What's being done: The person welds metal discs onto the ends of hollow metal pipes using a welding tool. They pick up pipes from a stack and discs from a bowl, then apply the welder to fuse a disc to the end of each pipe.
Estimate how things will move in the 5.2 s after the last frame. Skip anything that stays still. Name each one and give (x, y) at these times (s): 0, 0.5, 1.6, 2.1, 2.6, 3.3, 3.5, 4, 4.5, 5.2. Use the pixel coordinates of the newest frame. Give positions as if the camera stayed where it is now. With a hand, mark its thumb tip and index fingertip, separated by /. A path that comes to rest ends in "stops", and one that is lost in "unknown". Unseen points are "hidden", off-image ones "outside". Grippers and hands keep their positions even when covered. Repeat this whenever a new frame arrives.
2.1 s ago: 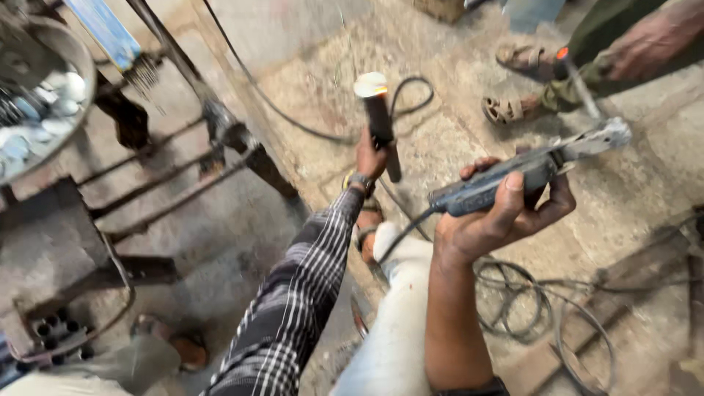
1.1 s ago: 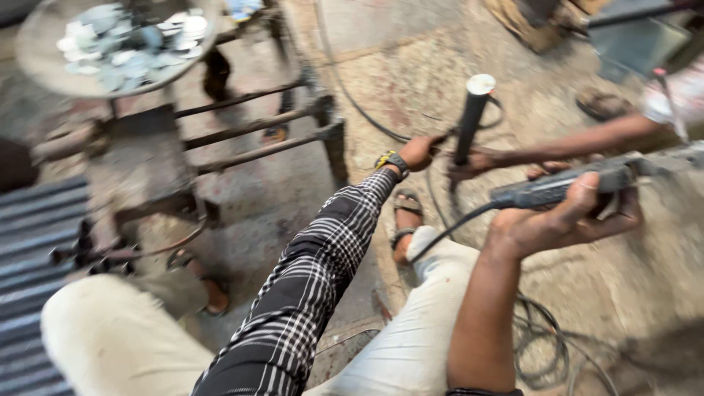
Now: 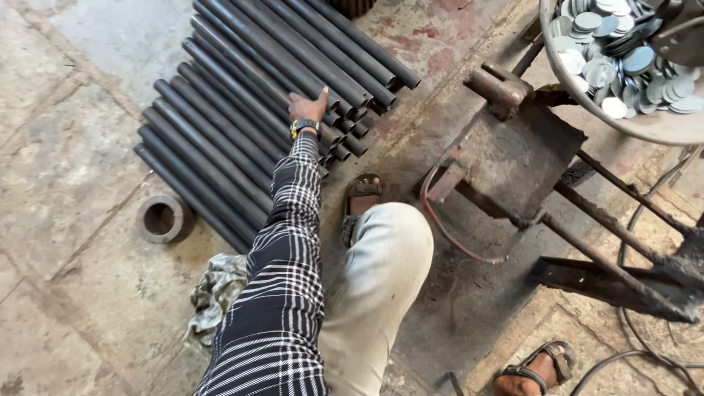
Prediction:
welding electrode holder: outside (665, 373) outside outside outside outside outside outside outside outside
dark hollow metal pipe: (264, 68) (266, 59) (544, 315) (516, 249) (527, 254) (537, 252) stops
left hand: (327, 89)/(291, 96) (323, 93)/(296, 105) (516, 209)/(533, 220) (570, 217)/(562, 205) (591, 222)/(588, 213) (610, 162)/(654, 150) (615, 20)/(619, 5) (617, 11)/outside (602, 35)/outside (586, 52)/(592, 14)

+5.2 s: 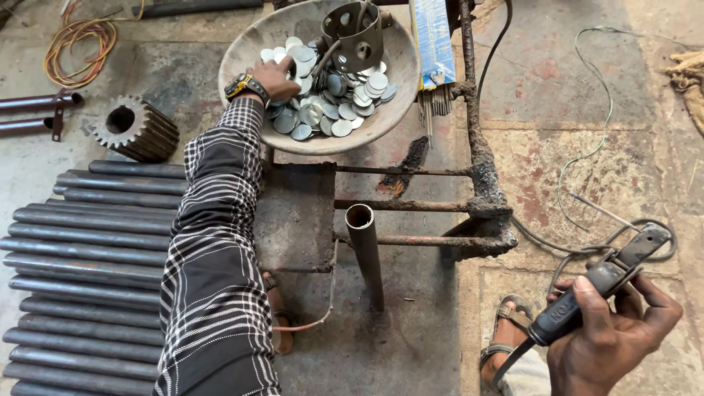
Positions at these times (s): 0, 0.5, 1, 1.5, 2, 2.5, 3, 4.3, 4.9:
welding electrode holder: (602, 279) (603, 280) (598, 286) (598, 293) (599, 295) (544, 281) (528, 289) (428, 285) (412, 276)
handful of metal discs: hidden hidden hidden (304, 116) (277, 65) (292, 227) (282, 235) (249, 238) (249, 238)
single silver metal disc: hidden hidden hidden hidden hidden hidden hidden (294, 204) (349, 211)
left hand: (299, 89)/(287, 61) (311, 63)/(306, 52) (316, 109)/(299, 68) (320, 107)/(308, 100) (284, 36)/(279, 55) (314, 198)/(305, 193) (307, 207)/(301, 188) (288, 208)/(284, 194) (341, 212)/(336, 202)
right hand: (583, 285)/(636, 285) (584, 288)/(636, 287) (581, 288)/(634, 289) (579, 293)/(634, 292) (584, 293)/(638, 298) (517, 281)/(572, 279) (499, 288)/(550, 285) (402, 297)/(443, 275) (386, 287)/(426, 264)

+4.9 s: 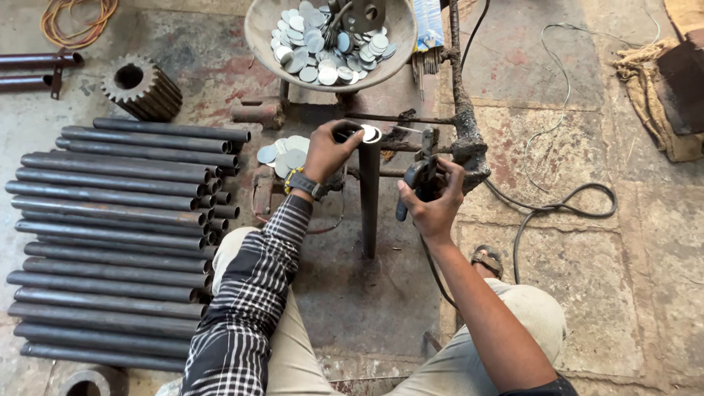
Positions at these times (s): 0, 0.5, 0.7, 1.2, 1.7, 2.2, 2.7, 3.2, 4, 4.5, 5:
left hand: (361, 132)/(357, 127) (369, 143)/(365, 129) (370, 143)/(366, 131) (368, 141)/(365, 131) (368, 142)/(361, 132) (366, 141)/(360, 131) (367, 139)/(359, 132) (365, 141)/(357, 134) (347, 140)/(356, 128) (382, 204)/(379, 198) (376, 202)/(359, 181)

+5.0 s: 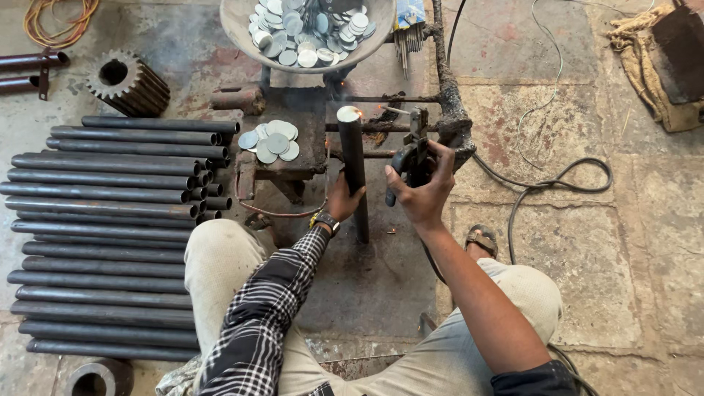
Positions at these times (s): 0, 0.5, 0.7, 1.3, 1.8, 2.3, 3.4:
welding electrode holder: (412, 154) (417, 154) (413, 156) (393, 162) (391, 160) (387, 158) (474, 156)
single silver metal disc: (349, 113) (332, 121) (340, 115) stops
left hand: (365, 190)/(347, 169) (367, 182)/(351, 171) (364, 187)/(345, 175) (325, 158)/(319, 165) (275, 141)/(273, 150) (275, 142)/(275, 151) (380, 226)/(375, 215)
right hand: (390, 167)/(424, 144) (394, 167)/(431, 144) (389, 170)/(424, 147) (369, 175)/(404, 148) (367, 176)/(401, 149) (365, 174)/(396, 147) (448, 161)/(492, 147)

